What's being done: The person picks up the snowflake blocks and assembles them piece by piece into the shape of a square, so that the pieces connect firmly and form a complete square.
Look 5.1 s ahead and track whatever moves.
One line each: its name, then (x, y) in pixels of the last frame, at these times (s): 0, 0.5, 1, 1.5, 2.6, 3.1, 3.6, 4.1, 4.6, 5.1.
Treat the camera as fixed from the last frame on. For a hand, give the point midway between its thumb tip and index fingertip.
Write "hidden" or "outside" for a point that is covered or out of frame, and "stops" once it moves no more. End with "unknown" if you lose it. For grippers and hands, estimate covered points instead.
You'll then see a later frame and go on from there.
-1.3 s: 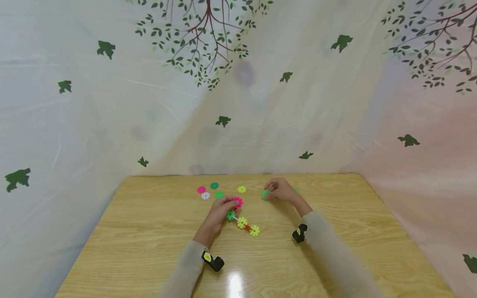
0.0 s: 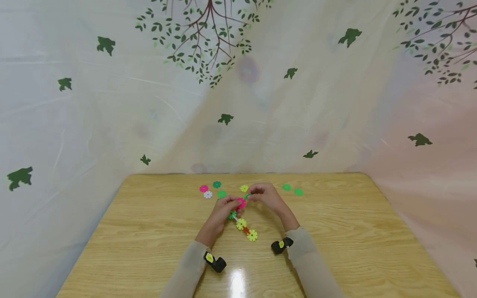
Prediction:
right hand: (247, 196) (248, 198) (248, 198) (248, 197) (250, 191) (280, 180) (298, 189) (297, 193) (296, 197) (295, 199)

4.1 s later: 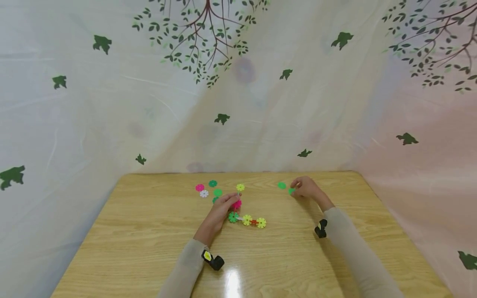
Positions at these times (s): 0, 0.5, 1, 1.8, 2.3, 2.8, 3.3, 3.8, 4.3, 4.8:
green snowflake block: (292, 191) (291, 195) (290, 195) (289, 196) (290, 196) (282, 194) (257, 186) (242, 188) (241, 190) (241, 194)
right hand: (292, 191) (291, 195) (290, 197) (289, 197) (288, 195) (279, 193) (256, 184) (242, 185) (241, 187) (241, 190)

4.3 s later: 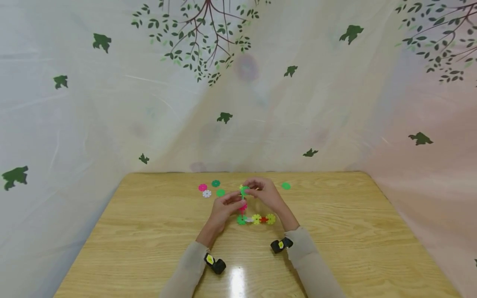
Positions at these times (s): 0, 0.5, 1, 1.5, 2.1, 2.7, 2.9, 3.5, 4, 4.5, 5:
green snowflake block: (286, 186) (286, 186) (286, 186) (286, 186) (286, 186) (286, 186) (286, 186) (284, 187) (272, 190) (252, 192) (248, 196)
right hand: (244, 188) (243, 191) (244, 191) (244, 189) (280, 177) (285, 185) (285, 185) (285, 187) (273, 187) (254, 192) (249, 196)

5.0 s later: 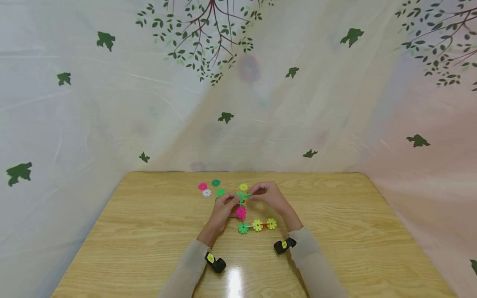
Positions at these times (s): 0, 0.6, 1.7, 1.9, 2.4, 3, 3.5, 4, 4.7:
yellow snowflake block: (244, 187) (244, 187) (244, 187) (244, 187) (244, 187) (244, 187) (243, 187) (247, 191) (252, 195)
right hand: (249, 195) (249, 198) (249, 198) (249, 198) (248, 195) (248, 186) (243, 187) (248, 191) (252, 193)

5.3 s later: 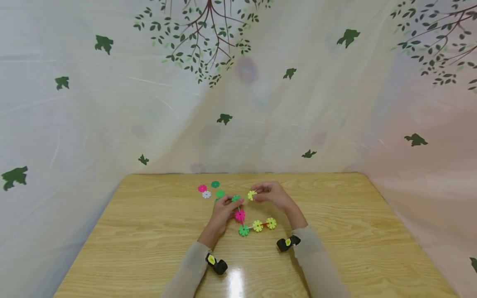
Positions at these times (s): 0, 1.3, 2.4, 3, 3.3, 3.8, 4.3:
multicolored snowflake block assembly: (244, 230) (244, 231) (242, 233) (225, 238) (222, 242) stops
green snowflake block: (238, 208) (239, 209) (236, 210) (219, 214) (217, 216) stops
green snowflake block: (236, 199) (236, 200) (233, 200) (218, 208) stops
yellow snowflake block: (252, 195) (250, 198) (246, 199) (230, 203) (229, 206) (230, 210) (231, 210)
left hand: (242, 199) (244, 201) (242, 200) (227, 203) (225, 206) stops
right hand: (253, 193) (251, 195) (248, 196) (234, 193) (228, 190) (220, 193) (227, 195)

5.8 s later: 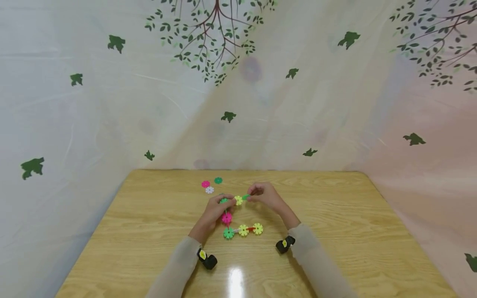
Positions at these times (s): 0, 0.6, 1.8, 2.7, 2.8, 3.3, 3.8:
multicolored snowflake block assembly: (229, 233) (229, 233) (225, 237) (226, 240) (223, 241) stops
yellow snowflake block: (238, 200) (238, 200) (237, 202) (233, 205) (231, 206) stops
green snowflake block: (245, 197) (245, 197) (242, 201) (239, 205) (237, 206) stops
left hand: (236, 199) (236, 199) (237, 202) (235, 205) (234, 206) stops
right hand: (248, 197) (248, 196) (246, 201) (242, 202) (240, 199) (227, 192) (223, 197)

